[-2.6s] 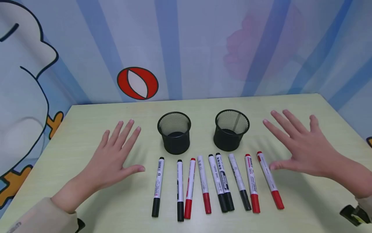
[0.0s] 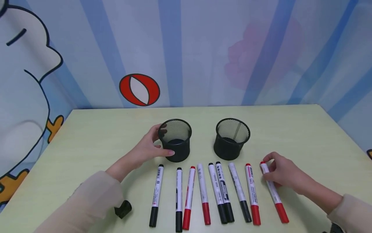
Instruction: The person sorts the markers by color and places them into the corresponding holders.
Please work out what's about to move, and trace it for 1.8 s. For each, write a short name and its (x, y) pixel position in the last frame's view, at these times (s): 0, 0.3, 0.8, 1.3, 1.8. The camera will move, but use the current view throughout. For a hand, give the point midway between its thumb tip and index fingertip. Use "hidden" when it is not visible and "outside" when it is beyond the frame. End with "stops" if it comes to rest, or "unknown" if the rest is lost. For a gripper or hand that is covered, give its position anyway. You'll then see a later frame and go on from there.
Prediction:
white marker with red cap: (274, 192) (276, 188) (278, 175) (278, 163) (269, 150)
right hand: (257, 165) (258, 162) (262, 150) (263, 139) (255, 126)

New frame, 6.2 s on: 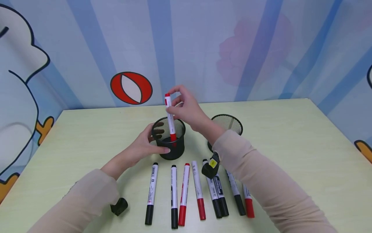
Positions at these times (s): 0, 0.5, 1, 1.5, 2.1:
white marker with red cap: (171, 119) (167, 129) (165, 134) (164, 136) (166, 133)
right hand: (169, 103) (161, 114) (157, 120) (158, 121) (162, 116)

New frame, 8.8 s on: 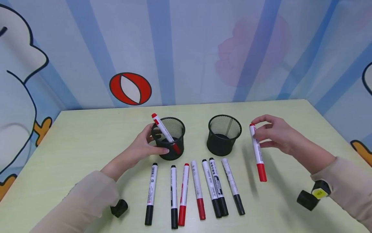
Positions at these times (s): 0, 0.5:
white marker with red cap: (258, 153) (251, 140)
right hand: (245, 129) (241, 117)

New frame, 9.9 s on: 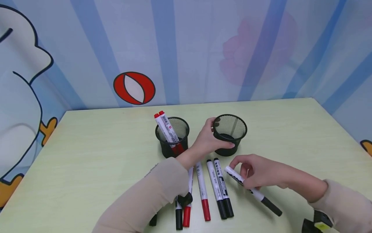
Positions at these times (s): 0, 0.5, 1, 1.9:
white marker with black cap: (253, 191) (252, 173) (251, 154) (239, 106)
right hand: (233, 173) (234, 154) (236, 137) (235, 96)

